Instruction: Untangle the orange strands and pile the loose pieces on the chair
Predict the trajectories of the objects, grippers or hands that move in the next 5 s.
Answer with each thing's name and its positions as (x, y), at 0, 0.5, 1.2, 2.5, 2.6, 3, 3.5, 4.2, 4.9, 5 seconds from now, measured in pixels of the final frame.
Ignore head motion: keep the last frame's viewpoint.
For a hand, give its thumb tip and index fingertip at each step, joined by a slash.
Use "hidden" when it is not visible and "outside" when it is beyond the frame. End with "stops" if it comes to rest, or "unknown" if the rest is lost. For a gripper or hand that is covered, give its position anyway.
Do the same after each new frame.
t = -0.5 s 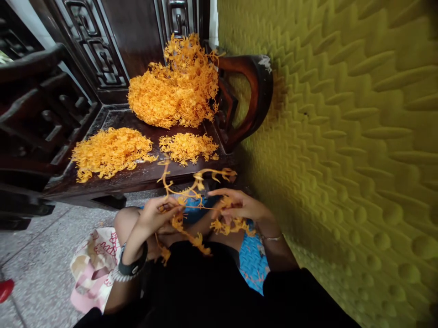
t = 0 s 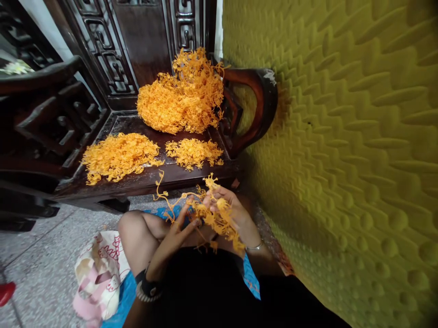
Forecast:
tangled sprig of orange strands: (211, 213) (211, 203) (211, 201) (225, 202) (225, 194) (221, 181) (211, 183) (216, 187) (221, 196) (220, 198)
left hand: (196, 221)/(195, 202) (192, 214)/(186, 198) (180, 199)/(183, 214) (62, 176)/(83, 180) (83, 172)/(97, 169) (193, 191)/(192, 193) (185, 175)/(191, 186) (158, 168)/(154, 185) (184, 171)/(182, 188) (185, 169)/(186, 187)
right hand: (214, 206)/(209, 195) (204, 188)/(203, 196) (210, 198)/(222, 216) (223, 212)/(242, 226) (220, 205)/(232, 219) (213, 189)/(204, 185) (204, 195)/(201, 204) (203, 199)/(191, 195) (205, 211)/(201, 220) (208, 212)/(204, 223)

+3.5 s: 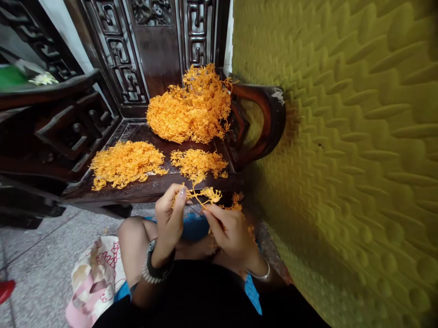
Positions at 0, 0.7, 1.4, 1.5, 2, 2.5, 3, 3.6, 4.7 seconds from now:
tangled sprig of orange strands: (212, 200) (217, 205) (222, 215) (221, 218) (230, 217) (231, 226) (238, 214) (232, 218) hidden
left hand: (186, 191)/(191, 202) (159, 184)/(154, 200) (185, 187)/(182, 205) (186, 186)/(186, 204) (173, 147)/(176, 169) (211, 154)/(209, 153) (222, 168)/(232, 164) (214, 192)/(209, 214) (182, 132)/(176, 155)
right hand: (204, 213)/(201, 221) (203, 217)/(191, 212) (204, 230)/(199, 239) (207, 232)/(203, 242) (219, 230)/(220, 245) (232, 211)/(226, 222) (235, 220)/(240, 239) (226, 221)/(236, 259) unknown

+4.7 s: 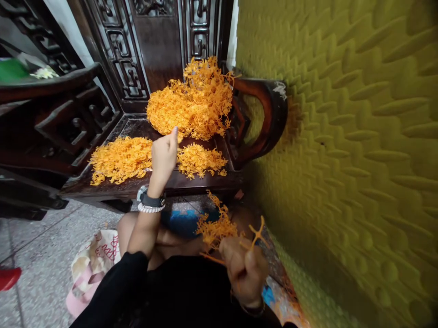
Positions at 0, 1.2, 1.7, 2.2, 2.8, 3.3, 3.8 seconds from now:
tangled sprig of orange strands: hidden (230, 213) (224, 224) (208, 213) (253, 221) (245, 213) (242, 250)
left hand: (179, 124)/(173, 148) (231, 210)/(226, 201) (214, 208)/(227, 201) (177, 190)/(188, 185) (209, 147)/(211, 147) (224, 164)/(227, 159) (233, 224)/(232, 221)

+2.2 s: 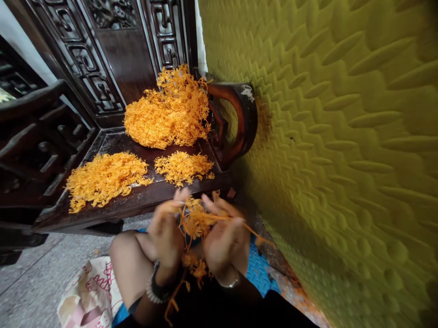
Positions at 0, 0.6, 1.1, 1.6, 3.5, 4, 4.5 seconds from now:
tangled sprig of orange strands: (196, 226) (243, 223) (234, 218) (235, 257) (194, 266) (190, 266) (192, 270)
left hand: (162, 207)/(173, 200) (192, 155)/(194, 156) (209, 171)/(211, 165) (224, 230)/(224, 227) unknown

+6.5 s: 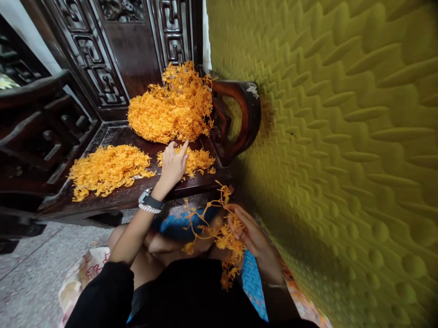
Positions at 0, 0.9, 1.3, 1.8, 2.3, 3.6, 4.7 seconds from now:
tangled sprig of orange strands: (223, 237) (204, 223) (188, 246) (186, 276) (187, 282) (218, 226) (214, 225)
left hand: (187, 155)/(186, 141) (207, 237)/(209, 216) (195, 245)/(204, 246) (175, 238)/(180, 245) unknown
right hand: (235, 208)/(226, 208) (214, 228)/(216, 206) (203, 255)/(198, 233) (191, 250)/(198, 250) (204, 247)/(226, 260) (237, 201)/(243, 217) (256, 202)/(258, 216)

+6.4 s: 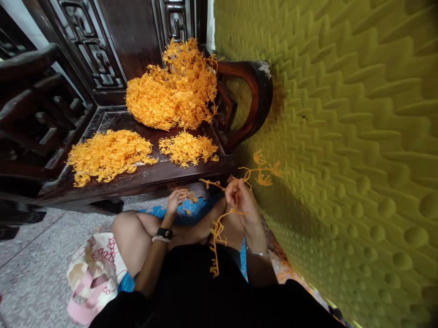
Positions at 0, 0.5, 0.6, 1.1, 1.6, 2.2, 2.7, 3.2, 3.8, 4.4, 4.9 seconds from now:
tangled sprig of orange strands: (229, 200) (215, 189) (212, 203) (209, 206) (202, 219) (207, 217) (201, 220) (204, 216) (206, 187) (212, 191) (217, 183)
left hand: (183, 187)/(185, 187) (192, 197)/(191, 200) (193, 201)/(191, 207) (203, 188)/(204, 180) (148, 182)/(156, 193) (164, 181)/(161, 166) (170, 182)/(178, 178) (138, 163)/(148, 173) (193, 185)/(192, 195) (197, 131)/(201, 130) (206, 135)/(206, 129)
right hand: (241, 177)/(231, 193) (249, 181)/(241, 210) (241, 183)/(241, 214) (221, 193)/(234, 217) (217, 215)/(241, 235) (223, 204)/(242, 223) (207, 213)/(230, 233) (217, 206)/(227, 232) (208, 201)/(208, 215) (231, 189)/(225, 200) (257, 175)/(253, 189)

